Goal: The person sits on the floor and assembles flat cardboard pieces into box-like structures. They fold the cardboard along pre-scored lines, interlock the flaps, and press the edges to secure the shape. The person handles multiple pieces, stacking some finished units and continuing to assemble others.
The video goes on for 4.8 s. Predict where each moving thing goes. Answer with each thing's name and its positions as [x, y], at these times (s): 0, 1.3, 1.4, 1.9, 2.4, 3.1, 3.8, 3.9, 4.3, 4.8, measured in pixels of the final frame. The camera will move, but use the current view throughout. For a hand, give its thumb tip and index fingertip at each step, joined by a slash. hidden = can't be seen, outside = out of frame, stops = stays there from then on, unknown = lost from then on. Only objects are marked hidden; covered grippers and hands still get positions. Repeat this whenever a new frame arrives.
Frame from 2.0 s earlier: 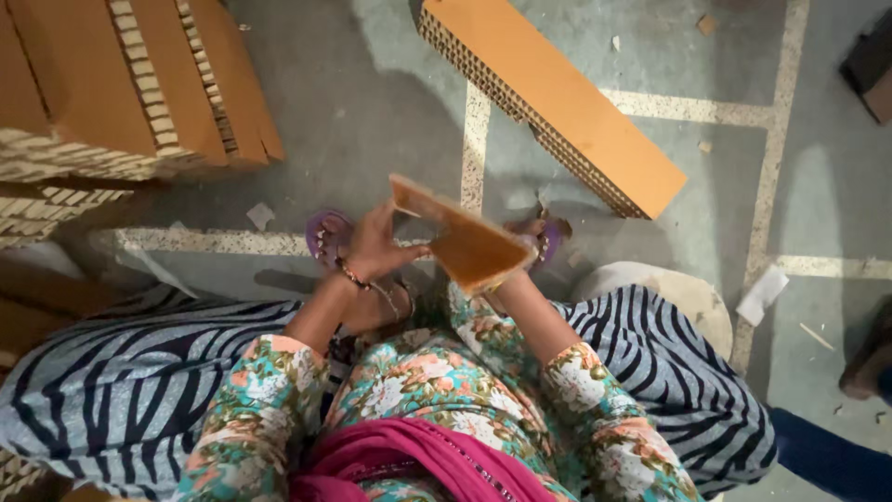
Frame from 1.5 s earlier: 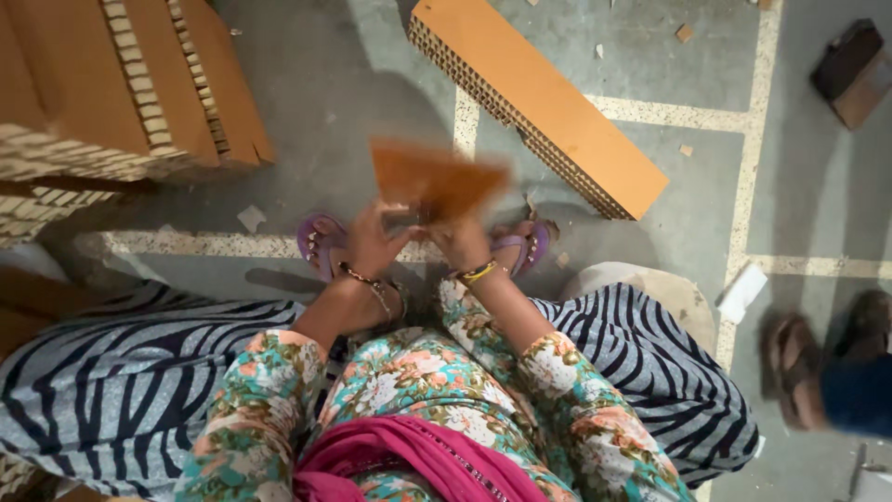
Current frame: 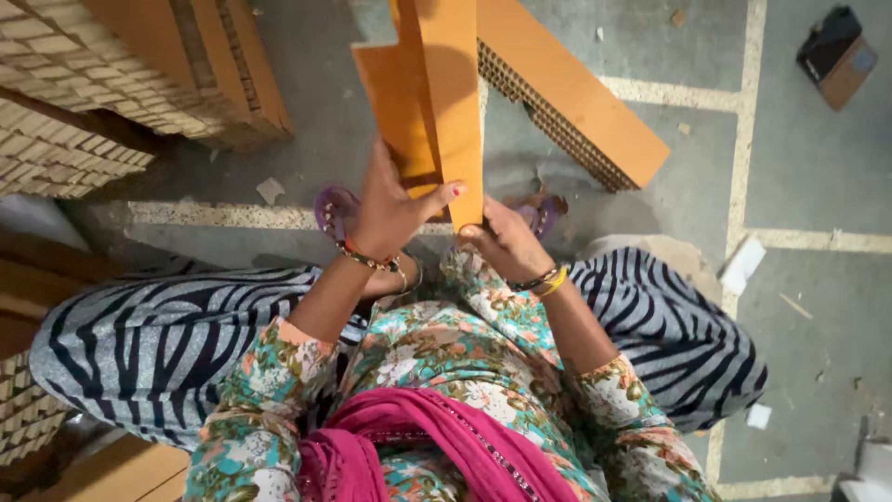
long honeycomb cardboard block: [544, 86] [544, 86] [544, 86] [546, 77] [531, 140] [488, 151] stops
notched folded cardboard strip: [432, 91] [581, 197] [579, 197] [736, 156] [669, 153] [520, 184] [489, 184] [483, 183] [485, 192] [486, 193]
left hand: [459, 185]/[420, 128] [501, 240]/[521, 218] [499, 232]/[521, 218] [493, 92]/[537, 28] [496, 159]/[500, 95] [330, 74]/[307, 34] [400, 116]/[381, 96] [441, 163]/[433, 140] [461, 181]/[483, 132] [482, 196]/[478, 135]
right hand: [465, 230]/[456, 206] [607, 207]/[607, 175] [610, 199]/[603, 167] [766, 173]/[796, 149] [685, 170]/[709, 135] [529, 194]/[526, 165] [498, 199]/[496, 176] [493, 199]/[494, 177] [489, 206]/[512, 145] [490, 198]/[509, 140]

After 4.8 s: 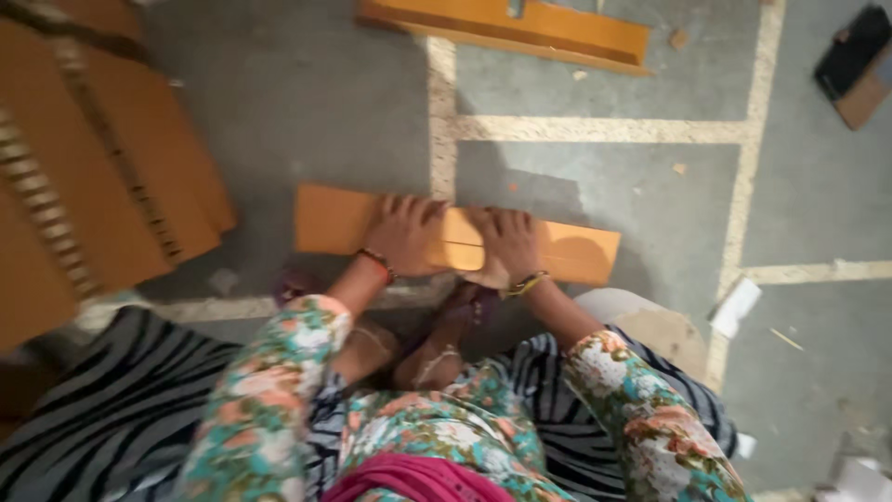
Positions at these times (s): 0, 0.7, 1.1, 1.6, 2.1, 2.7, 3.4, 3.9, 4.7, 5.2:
long honeycomb cardboard block: [457, 220] [457, 220] [457, 220] [456, 216] [455, 199] [453, 192] stops
notched folded cardboard strip: [457, 252] [461, 254] [461, 254] [455, 240] [454, 214] stops
notched folded cardboard strip: [509, 31] [509, 31] [507, 31] [504, 249] [745, 358] [379, 500] outside [456, 454] [429, 378] [381, 320]
left hand: [450, 269]/[442, 204] [444, 275]/[443, 205] [448, 268]/[443, 200] [434, 236]/[446, 192] [453, 202]/[442, 158] outside/[398, 449] outside/[429, 474] [458, 456]/[450, 432] [416, 386]/[418, 333] [400, 354]/[392, 337]
right hand: [459, 273]/[476, 208] [474, 130]/[485, 89] [448, 73]/outside [497, 223]/[534, 184] [697, 408]/[794, 311] [390, 410]/[411, 331] [448, 467]/[458, 395] [446, 396]/[490, 348] [428, 367]/[452, 301] [408, 340]/[442, 257]

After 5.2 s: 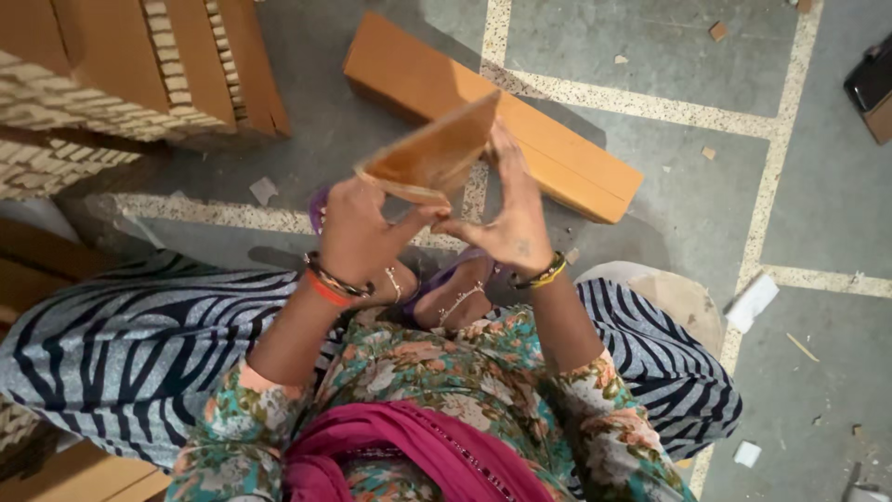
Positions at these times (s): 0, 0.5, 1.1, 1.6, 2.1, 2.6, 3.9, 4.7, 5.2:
notched folded cardboard strip: [432, 160] [414, 173] [403, 144] [407, 157] [418, 164] [463, 238] [380, 200] [595, 261] [519, 317]
left hand: [439, 210]/[433, 196] [432, 229]/[427, 194] [427, 214]/[421, 187] [442, 221]/[436, 177] [443, 227]/[440, 173] [451, 206]/[449, 182] [450, 220]/[435, 195] [537, 300]/[554, 296] [523, 421]/[571, 250]
right hand: [442, 220]/[488, 137] [433, 225]/[468, 156] [434, 229]/[472, 138] [431, 218]/[445, 166] [442, 220]/[458, 155] [444, 204]/[476, 171] [449, 217]/[473, 179] [585, 328]/[687, 238] [485, 326]/[507, 255]

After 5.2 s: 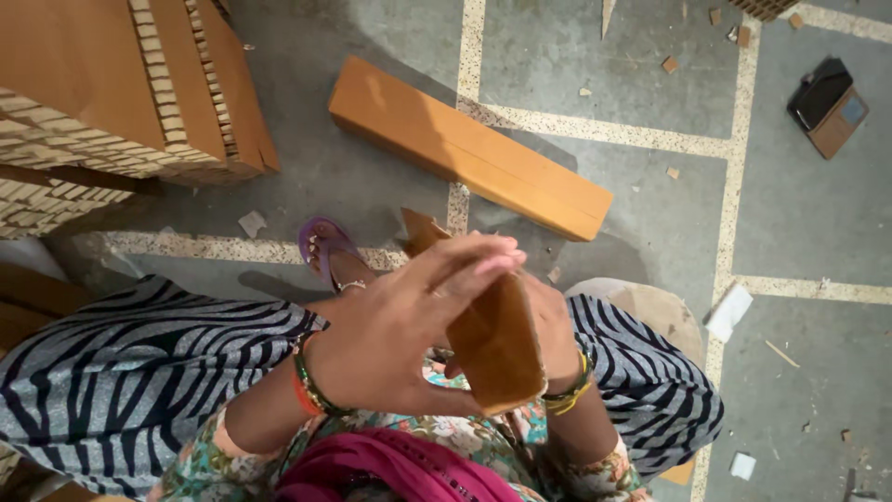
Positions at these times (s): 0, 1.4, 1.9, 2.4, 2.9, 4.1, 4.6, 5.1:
long honeycomb cardboard block: [470, 148] [470, 148] [470, 148] [470, 148] [470, 148] [446, 207] [450, 206] [455, 204]
notched folded cardboard strip: [466, 162] [466, 162] [466, 162] [466, 162] [466, 162] [445, 228] [449, 225] [454, 221]
notched folded cardboard strip: [488, 321] [476, 285] [423, 273] [418, 272] [616, 142] [580, 141] stops
left hand: [493, 414]/[519, 247] [470, 267]/[447, 262] [425, 270]/[402, 246] [427, 279]/[401, 246] [385, 238]/[342, 183] [410, 242]/[413, 180] [417, 236]/[413, 170] [461, 229]/[462, 188]
right hand: [461, 336]/[477, 267] [442, 278]/[455, 263] [413, 281]/[415, 245] [409, 273]/[405, 239] [606, 172]/[614, 155] [511, 210]/[526, 196] [512, 205]/[524, 186] [465, 205]/[474, 189]

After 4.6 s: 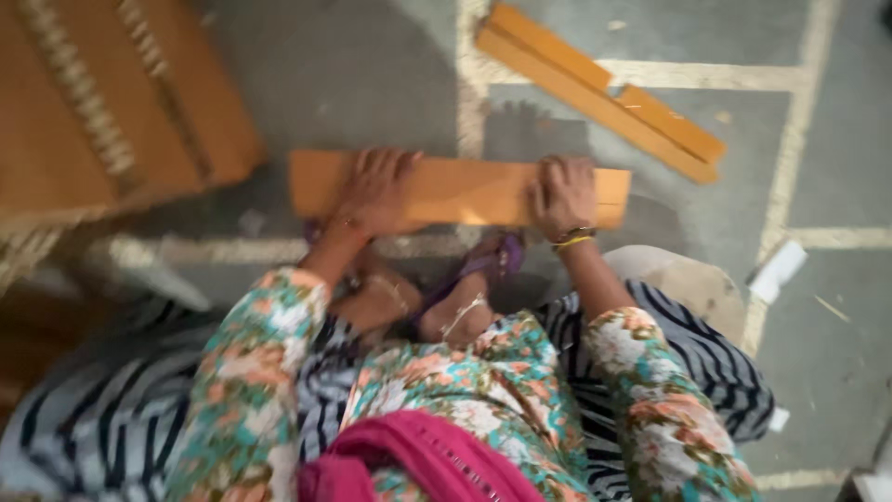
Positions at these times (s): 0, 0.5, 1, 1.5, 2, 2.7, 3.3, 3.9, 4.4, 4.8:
left hand: [426, 221]/[415, 147] [474, 209]/[472, 161] [482, 222]/[475, 151] [347, 157]/[339, 153] [340, 146]/[328, 155] [453, 167]/[442, 154] [435, 171]/[423, 158] [329, 147]/[321, 155] [357, 155]/[336, 145] [488, 181]/[463, 153]
right hand: [530, 179]/[545, 156] [477, 182]/[486, 161] [481, 174]/[484, 155] [589, 175]/[587, 170] [591, 170]/[588, 168] [452, 170]/[457, 161] [466, 168]/[470, 155] [617, 161]/[614, 167] [587, 180]/[595, 163] [466, 182]/[477, 157]

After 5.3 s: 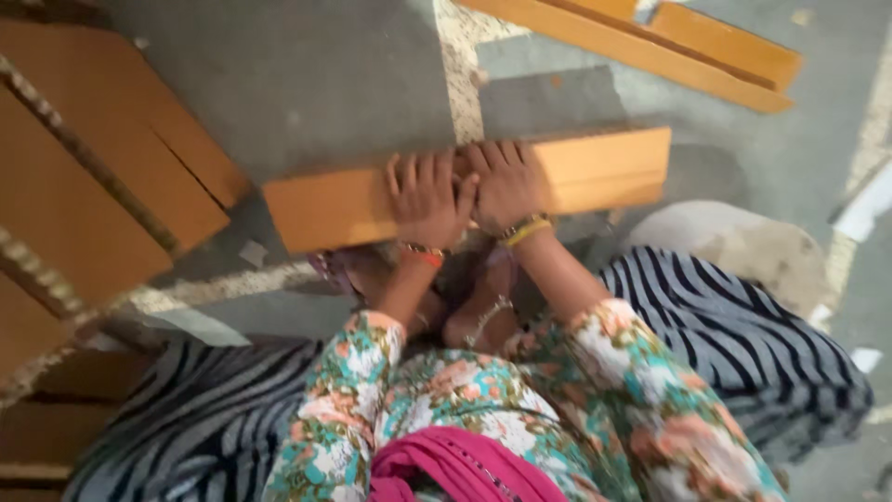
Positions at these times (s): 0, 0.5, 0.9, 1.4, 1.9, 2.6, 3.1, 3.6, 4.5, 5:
notched folded cardboard strip: [471, 204] [471, 204] [456, 204] [460, 200] [462, 157] [463, 166] stops
left hand: [475, 172]/[447, 144] [303, 164]/[282, 160] [253, 159]/[251, 166] [264, 201]/[279, 178] [280, 135]/[279, 158] [301, 133]/[287, 139] [474, 129]/[464, 139] [472, 122]/[463, 131] [316, 138]/[309, 148] [377, 137]/[357, 128]
right hand: [464, 177]/[469, 143] [611, 134]/[624, 99] [655, 110]/[659, 103] [716, 140]/[687, 122] [678, 99]/[670, 125] [614, 113]/[628, 95] [476, 140]/[478, 132] [476, 136]/[478, 127] [615, 129]/[613, 112] [571, 130]/[579, 120]

